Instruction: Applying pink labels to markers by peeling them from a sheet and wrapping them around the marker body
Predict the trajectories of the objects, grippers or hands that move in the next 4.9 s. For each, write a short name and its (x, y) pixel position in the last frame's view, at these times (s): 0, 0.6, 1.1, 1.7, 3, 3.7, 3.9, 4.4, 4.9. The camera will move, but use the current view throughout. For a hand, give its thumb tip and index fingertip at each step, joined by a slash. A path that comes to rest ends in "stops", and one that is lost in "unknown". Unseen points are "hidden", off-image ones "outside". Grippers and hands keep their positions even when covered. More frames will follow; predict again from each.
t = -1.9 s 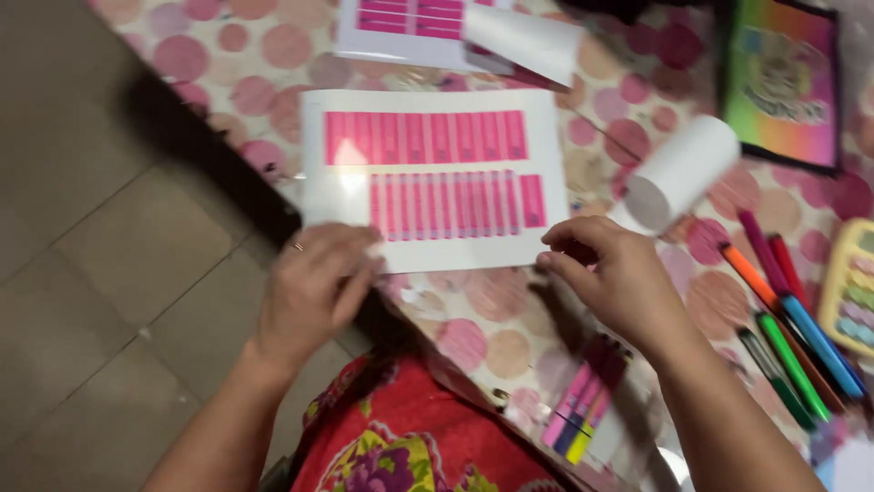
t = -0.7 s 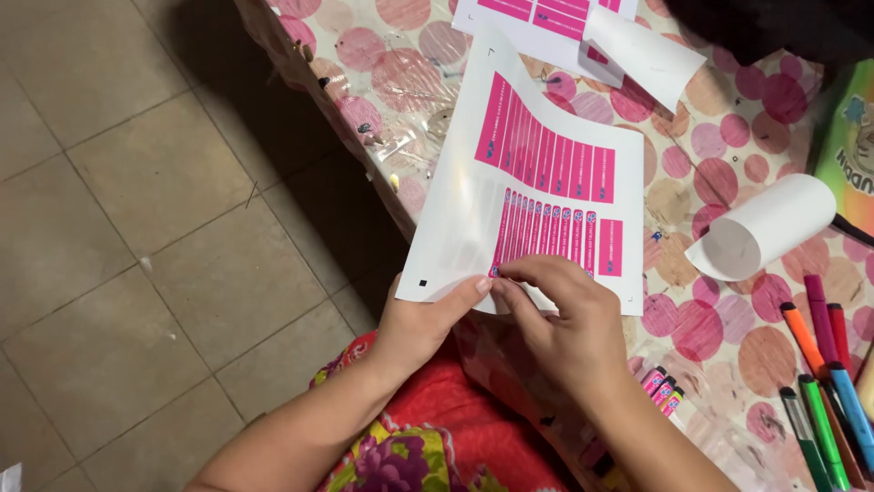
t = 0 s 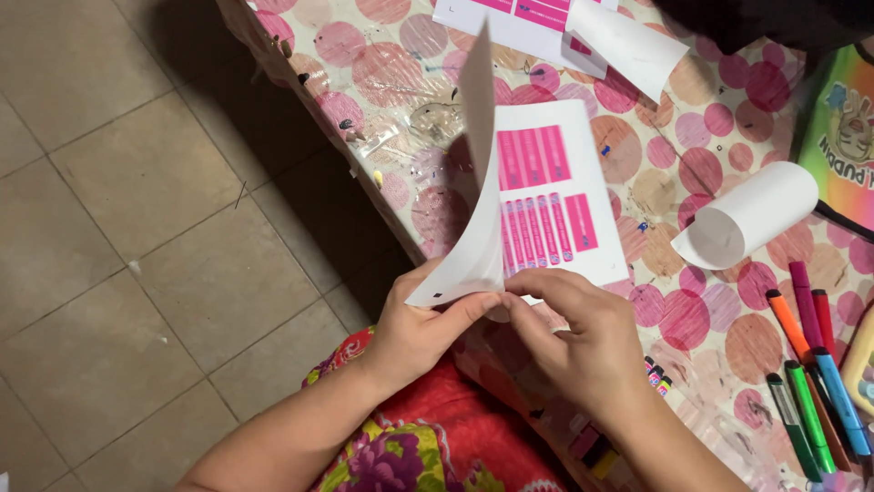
narrow pink name label: (491, 231) (507, 256) (508, 252) (514, 254) (541, 258) (620, 341) (681, 379) outside outside
left hand: (495, 298)/(496, 295) (500, 302)/(497, 296) (503, 303)/(492, 294) (505, 306)/(498, 291) (503, 297)/(496, 283) (564, 370)/(584, 362) (611, 394)/(631, 387) (667, 432)/(674, 430) (763, 381)/(777, 376)
right hand: (511, 304)/(510, 287) (524, 301)/(518, 288) (521, 303)/(519, 288) (527, 303)/(521, 294) (563, 277)/(556, 263) (604, 406)/(624, 371) (582, 438)/(640, 397) (779, 489)/(785, 477) (843, 482)/outside

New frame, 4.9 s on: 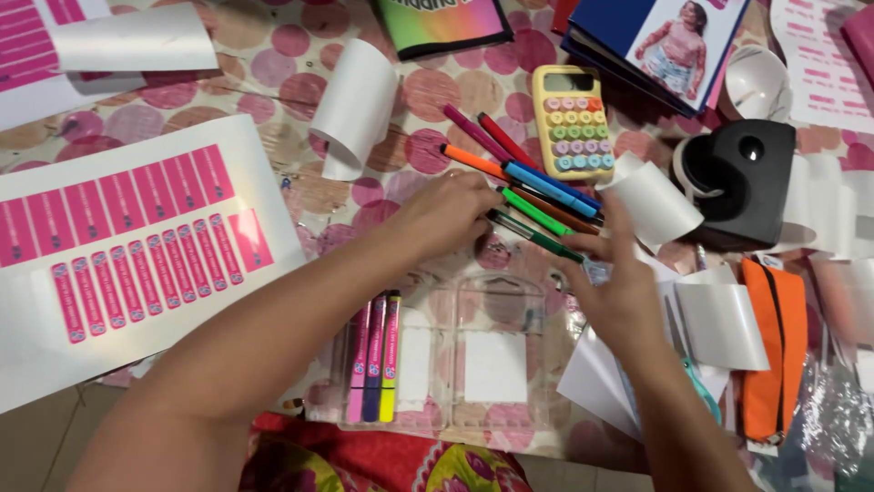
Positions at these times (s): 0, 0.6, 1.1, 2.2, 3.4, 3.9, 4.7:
narrow pink name label: (484, 246) (576, 139) (538, 138) (589, 167) (615, 258) (491, 253) hidden
dark green marker: (533, 235) (520, 222) (464, 238) (456, 225) (464, 224) (412, 236) hidden
left hand: (484, 224)/(491, 212) (528, 245)/(532, 219) (470, 246)/(487, 235) (454, 230)/(466, 228) (452, 238)/(455, 237) (403, 248)/(409, 226) (398, 228)/(399, 220)
right hand: (558, 264)/(612, 191) (511, 240)/(604, 167) (473, 244)/(584, 160) (524, 232)/(603, 167) (600, 298)/(637, 258) (505, 248)/(514, 234) (401, 222)/(402, 196)

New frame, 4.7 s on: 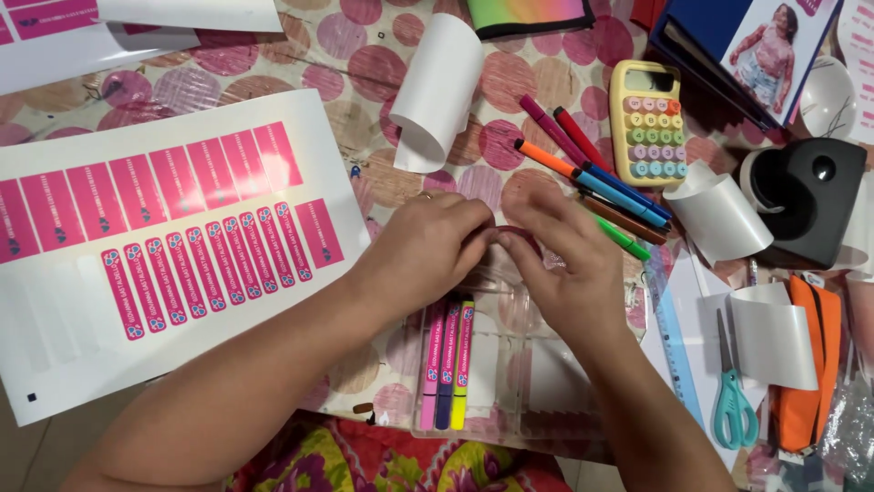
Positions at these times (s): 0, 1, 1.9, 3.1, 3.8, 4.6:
left hand: (487, 237)/(488, 228) (435, 245)/(436, 247) (433, 259)/(446, 238) (435, 256)/(444, 242) (434, 260)/(445, 241) (422, 263)/(454, 231)
right hand: (498, 233)/(508, 207) (479, 237)/(482, 233) (472, 232)/(480, 239) (475, 230)/(484, 242) (474, 228)/(485, 243) (493, 245)/(493, 220)

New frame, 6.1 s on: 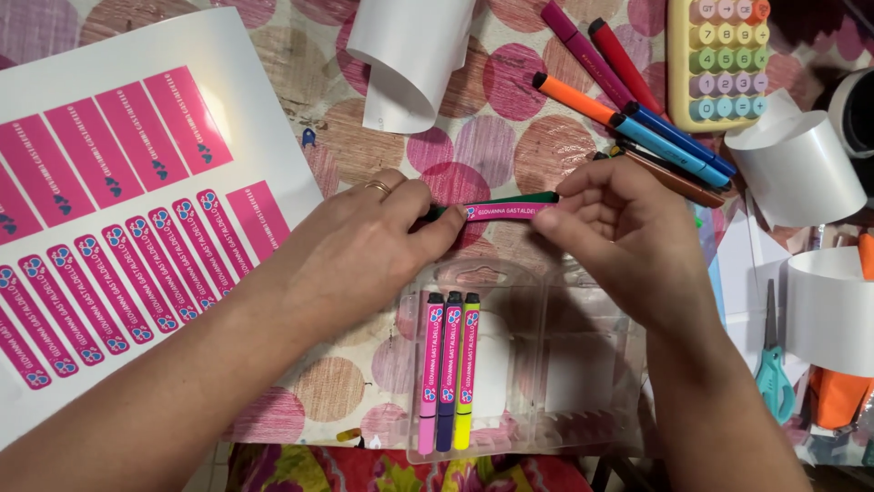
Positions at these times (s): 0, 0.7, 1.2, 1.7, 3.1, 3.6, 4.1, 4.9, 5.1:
narrow pink name label: (507, 212) (503, 207) (501, 207) (500, 207) (505, 206) (502, 207) (477, 206) (497, 202) (481, 206)
dark green marker: (494, 205) (488, 209) (486, 208) (486, 209) (490, 209) (489, 208) (471, 207) stops
left hand: (401, 249)/(453, 208) (412, 258)/(451, 210) (415, 262)/(448, 213) (409, 253)/(448, 212) (408, 255)/(452, 212) (404, 253)/(450, 214) (405, 248)/(449, 215) (398, 232)/(428, 218) (398, 237)/(427, 212)
right hand: (540, 223)/(560, 194) (543, 198)/(586, 197) (542, 197)/(585, 203) (537, 198)/(582, 205) (555, 199)/(548, 190) (542, 202)/(543, 191) (481, 212)/(482, 203) (530, 204)/(531, 192) (489, 214)/(491, 203)

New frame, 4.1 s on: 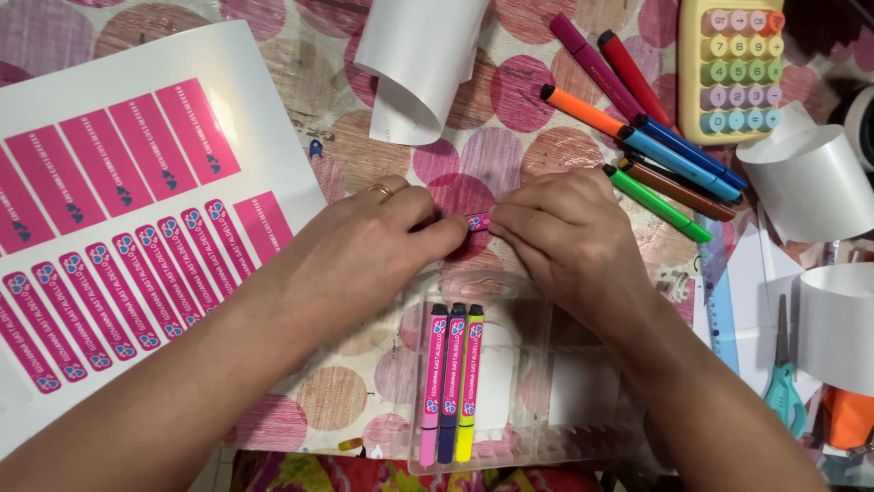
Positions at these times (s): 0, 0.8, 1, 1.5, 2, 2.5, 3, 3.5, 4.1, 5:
white sheet of pink name labels: (107, 230) (107, 230) (107, 230) (107, 230) (107, 230) (107, 230) (107, 230) (107, 230) (107, 230) (127, 247)
narrow pink name label: (486, 220) (505, 217) (492, 221) (514, 216) (516, 216) (491, 224) (541, 260) (507, 433) (467, 491) outside
dark green marker: (479, 221) (485, 220) (486, 223) (501, 217) (506, 218) (486, 226) (523, 265) (510, 456) (511, 427) outside
left hand: (413, 260)/(457, 228) (406, 244)/(436, 231) (406, 249)/(436, 225) (401, 246)/(433, 225) (393, 249)/(433, 226) (409, 245)/(433, 230) (451, 269)/(439, 255) (480, 477)/(497, 459) (485, 465)/(488, 443) (95, 445)/(142, 458)
right hand: (490, 226)/(491, 218) (540, 218)/(540, 206) (497, 228)/(500, 218) (572, 212)/(571, 203) (588, 206)/(576, 197) (500, 231)/(498, 222) (567, 220)/(565, 191) (497, 330)/(483, 312) (497, 316)/(491, 300) (331, 406)/(303, 385)

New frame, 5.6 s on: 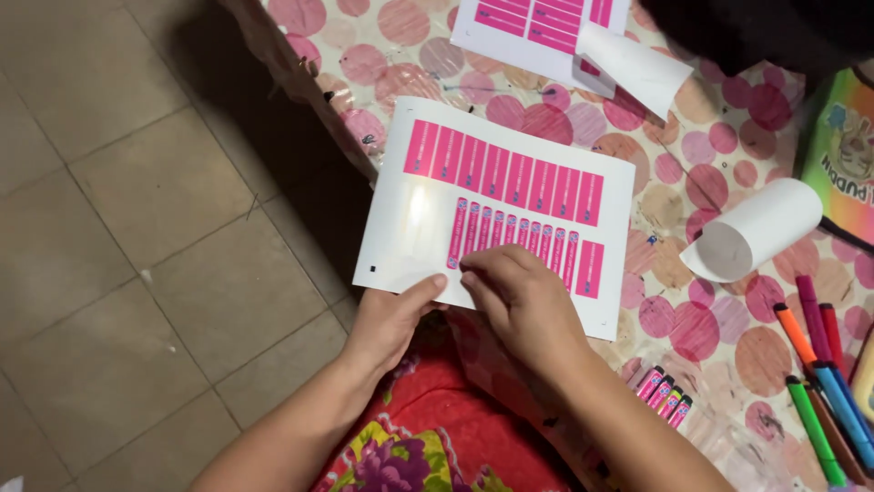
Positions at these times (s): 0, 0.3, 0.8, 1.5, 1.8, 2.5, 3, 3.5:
white sheet of pink name labels: (498, 212) (509, 207) (504, 232) (510, 237) (513, 238) (515, 209) stops
narrow pink name label: (457, 232) (457, 232) (478, 265) (485, 270) (487, 270) (542, 232) (597, 294) (662, 367)
left hand: (452, 277)/(440, 255) (462, 292)/(453, 271) (473, 318)/(469, 288) (474, 320)/(469, 307) (477, 327)/(470, 309) (466, 290)/(454, 320) (486, 336)/(502, 351) (616, 420)/(641, 397)
right hand: (462, 280)/(458, 261) (470, 292)/(465, 277) (482, 310)/(476, 305) (501, 314)/(486, 307) (504, 315)/(488, 306) (576, 255)/(578, 244) (674, 340)/(688, 339) (594, 454)/(658, 423)

